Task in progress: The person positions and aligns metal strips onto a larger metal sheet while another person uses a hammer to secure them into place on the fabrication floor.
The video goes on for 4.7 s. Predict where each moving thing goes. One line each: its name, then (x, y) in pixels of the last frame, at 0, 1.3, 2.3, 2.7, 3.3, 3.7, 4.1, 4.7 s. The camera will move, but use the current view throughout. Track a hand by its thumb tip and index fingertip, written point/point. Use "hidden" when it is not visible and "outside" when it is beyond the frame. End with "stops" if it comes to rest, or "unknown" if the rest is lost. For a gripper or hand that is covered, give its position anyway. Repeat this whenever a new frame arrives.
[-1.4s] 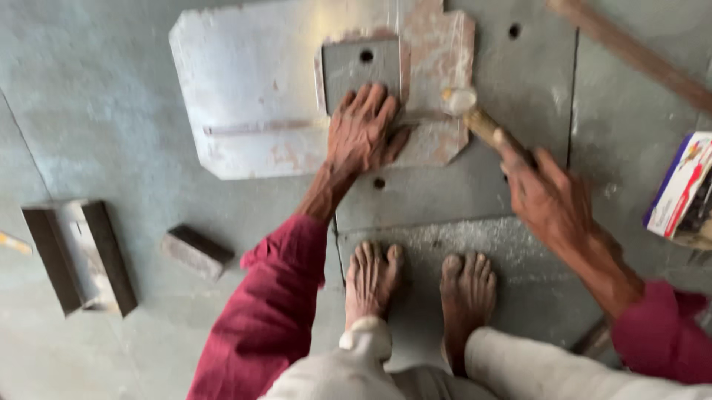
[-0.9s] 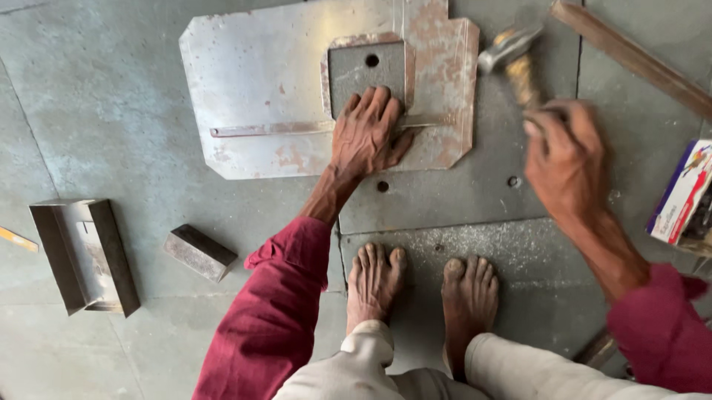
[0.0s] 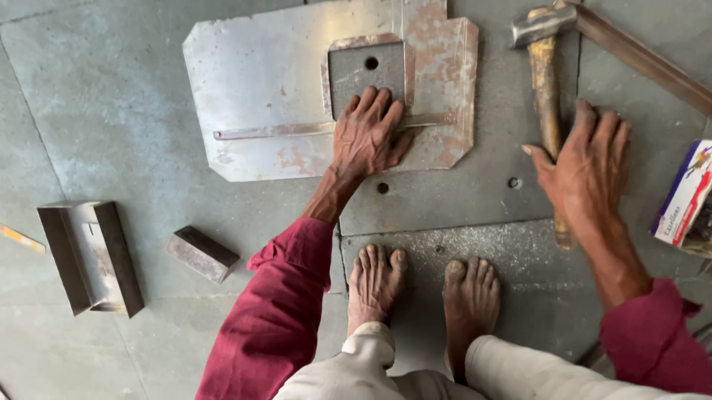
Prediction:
wooden-handled hammer: (546, 94) (546, 94) (546, 94) (581, 173) (574, 151) (556, 194) (556, 194) (560, 201)
left hand: (411, 132)/(394, 116) (410, 122)/(392, 101) (412, 121)/(392, 103) (410, 128)/(394, 109) (402, 144)/(392, 121) (408, 135)/(393, 117) (418, 121)/(401, 56) (422, 127)/(425, 74)
right hand: (531, 143)/(566, 110) (456, 243)/(442, 235) (526, 126)/(553, 86) (590, 206)/(585, 206) (563, 196)/(575, 193) (546, 173)/(558, 147) (464, 120)/(444, 105) (544, 245)/(556, 235)

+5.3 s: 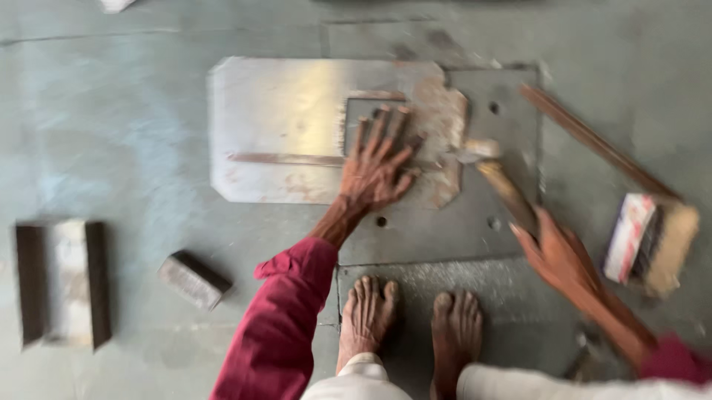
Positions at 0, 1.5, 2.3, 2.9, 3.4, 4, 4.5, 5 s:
wooden-handled hammer: (506, 191) (578, 211) (644, 234) (487, 197) (540, 166) (612, 203) (498, 246) (467, 170)
metal sheet with square cutout: (336, 131) (339, 102) (340, 111) (337, 104) (332, 109) (328, 109) (345, 108) (338, 95)
narrow metal strip with rivets: (337, 161) (329, 127) (330, 139) (329, 131) (322, 137) (320, 138) (337, 136) (330, 125)
left hand: (412, 165)/(418, 126) (416, 166)/(430, 80) (412, 172)/(426, 95) (415, 169)/(429, 91) (412, 169)/(426, 91) (406, 175)/(418, 99) (408, 178)/(418, 119) (400, 165)/(394, 117)
right hand: (516, 231)/(537, 214) (533, 242)/(539, 236) (615, 235)/(603, 228) (519, 238)/(530, 230) (556, 220)/(569, 216) (547, 243)/(553, 224) (505, 272)/(515, 247) (483, 207)/(485, 172)

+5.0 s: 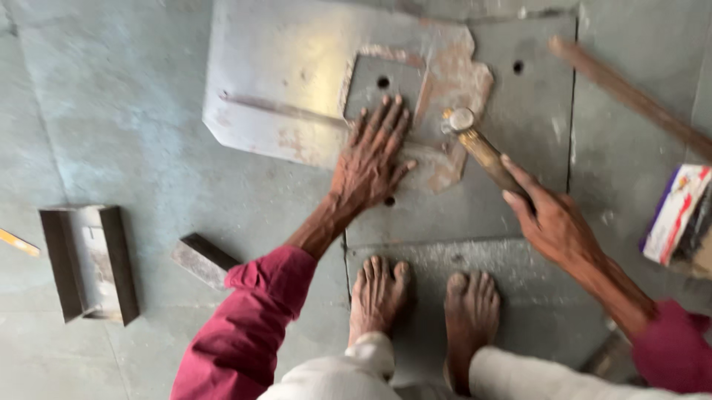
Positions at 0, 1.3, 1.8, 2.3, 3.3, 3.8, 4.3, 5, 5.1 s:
wooden-handled hammer: (489, 161) (563, 287) stops
metal sheet with square cutout: (343, 89) (345, 135) (363, 135) (358, 129) (408, 191) (393, 182) (380, 186) stops
narrow metal strip with rivets: (336, 122) (322, 154) (342, 157) (339, 151) (414, 223) (399, 216) (384, 218) stops
long rusty metal strip: (636, 98) (521, 120) (441, 151) (407, 109) (412, 151) (406, 138) (380, 142) (371, 147) (366, 148)
left hand: (414, 159)/(404, 107) (337, 170)/(345, 189) (359, 177)/(363, 199) (364, 175)/(364, 201) (416, 157)/(425, 134) (391, 159)/(401, 140) (381, 155)/(378, 139) (267, 180)/(264, 167) (246, 186)/(245, 177)
right hand: (509, 201)/(512, 162) (523, 128)/(529, 113) (442, 151)/(447, 142) (419, 123)/(418, 114) (513, 134)/(513, 109) (490, 136)/(491, 121) (482, 132)/(484, 122) (478, 143)/(474, 132) (476, 144)/(471, 132)

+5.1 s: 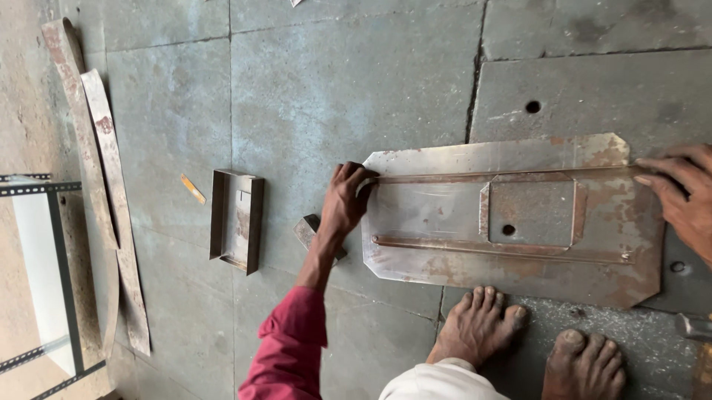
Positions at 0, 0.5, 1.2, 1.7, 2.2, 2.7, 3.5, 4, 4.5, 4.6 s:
metal sheet with square cutout: (503, 219) (503, 219) (503, 219) (503, 219) (503, 219) (503, 219) (503, 219) (524, 205) (533, 212) (535, 218)
narrow metal strip with rivets: (498, 250) (498, 250) (498, 250) (498, 250) (498, 250) (498, 250) (498, 250) (522, 243) (535, 247) (539, 257)
long rusty metal strip: (503, 177) (509, 177) (508, 187) (507, 182) (491, 184) (484, 184) (502, 170) (519, 177) (533, 180) (537, 179)
left hand: (377, 184)/(379, 175) (375, 185)/(380, 179) (530, 190)/(554, 172) (517, 194)/(543, 171) (525, 192)/(537, 178) (523, 191)/(542, 181) (539, 183)/(554, 169) (557, 193)/(571, 173) (577, 196)/(597, 174) (579, 194)/(612, 172)
right hand: (655, 190)/(651, 173) (666, 190)/(661, 172) (658, 198)/(656, 175) (654, 186)/(658, 167) outside outside (686, 213)/(695, 201) (702, 224)/outside outside outside

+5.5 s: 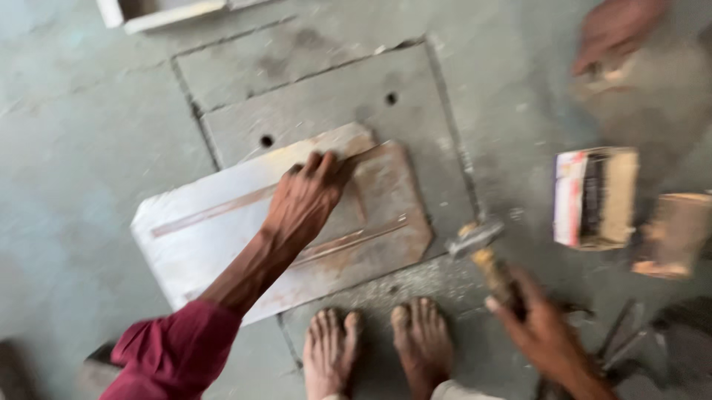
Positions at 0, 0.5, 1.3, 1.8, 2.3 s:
wooden-handled hammer: (501, 283) (433, 183) (467, 190) (480, 192) (480, 192)
right hand: (489, 296)/(506, 258) (448, 213)/(439, 180) (473, 221)/(475, 185) (473, 193)/(472, 179) (406, 184)/(414, 183)

